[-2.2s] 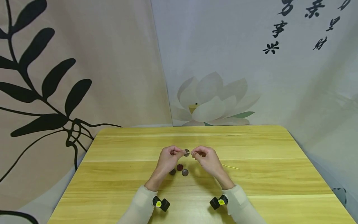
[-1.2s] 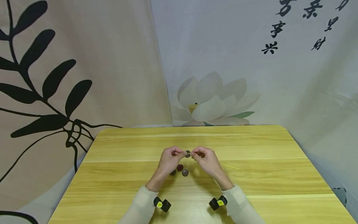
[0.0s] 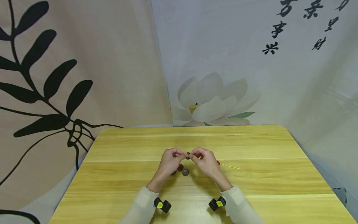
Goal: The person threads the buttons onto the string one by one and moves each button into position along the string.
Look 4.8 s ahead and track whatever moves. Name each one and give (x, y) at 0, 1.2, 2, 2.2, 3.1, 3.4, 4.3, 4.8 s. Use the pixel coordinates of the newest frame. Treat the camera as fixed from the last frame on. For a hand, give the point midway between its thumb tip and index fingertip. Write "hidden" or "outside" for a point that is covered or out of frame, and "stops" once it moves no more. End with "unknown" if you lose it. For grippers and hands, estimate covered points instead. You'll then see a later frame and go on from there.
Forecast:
thin yellow string: (223, 165) (199, 160) (198, 159) (198, 160) (196, 160) stops

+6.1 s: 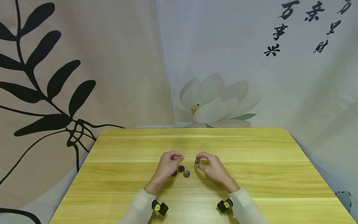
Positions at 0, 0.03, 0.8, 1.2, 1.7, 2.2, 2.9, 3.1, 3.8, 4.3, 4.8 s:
gray-brown round button: (197, 161) (197, 161) (201, 161) (204, 163) (205, 164) (206, 166) (209, 166) (210, 166) stops
right hand: (193, 161) (194, 161) (197, 161) (199, 163) (201, 166) (202, 168) (205, 167) stops

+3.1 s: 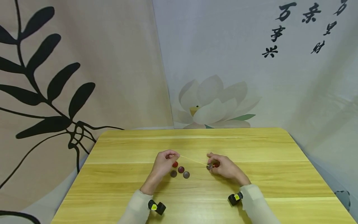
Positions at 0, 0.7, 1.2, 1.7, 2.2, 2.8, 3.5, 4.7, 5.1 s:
left hand: (176, 156) (174, 155) (175, 154) (175, 155) (176, 156) (179, 157) (181, 157) (184, 158) (185, 158)
right hand: (206, 168) (208, 168) (208, 168) (207, 167) (206, 166) (196, 158) (187, 159) stops

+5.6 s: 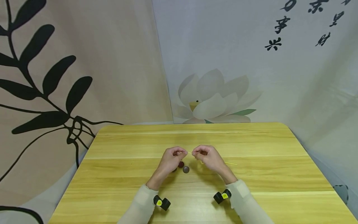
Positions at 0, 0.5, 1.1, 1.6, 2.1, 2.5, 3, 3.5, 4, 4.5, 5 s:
thin yellow string: (201, 162) (203, 162) (206, 162) (207, 162) stops
left hand: (184, 153) (176, 152) (170, 161) (170, 165) stops
right hand: (190, 154) (193, 152) (197, 152) (200, 151) stops

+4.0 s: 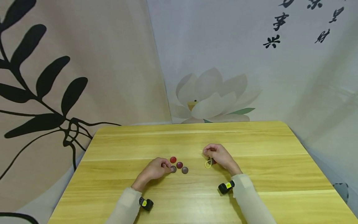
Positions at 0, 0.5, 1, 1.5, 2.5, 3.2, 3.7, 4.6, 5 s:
gray-brown round button: (173, 169) (173, 169) (173, 168) (172, 167) (172, 160) (175, 154) (179, 153) (183, 153) (184, 152)
thin yellow string: (209, 162) (209, 162) (209, 162) (210, 161) (208, 160) (206, 160) (204, 160) (225, 164) (224, 164)
left hand: (168, 170) (168, 169) (168, 168) (168, 166) (167, 160) (169, 156) (174, 155) (178, 155) (179, 155)
right hand: (201, 152) (200, 152) (199, 152) (200, 149) (197, 148) (193, 149) (191, 150) (188, 154) (187, 155)

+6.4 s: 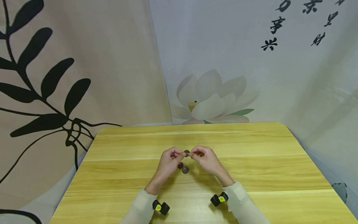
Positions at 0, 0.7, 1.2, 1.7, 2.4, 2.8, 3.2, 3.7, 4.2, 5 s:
thin yellow string: (223, 162) (222, 162) (222, 162) (222, 162) (223, 163) (222, 162) (221, 162) (195, 158) (196, 158) (199, 157)

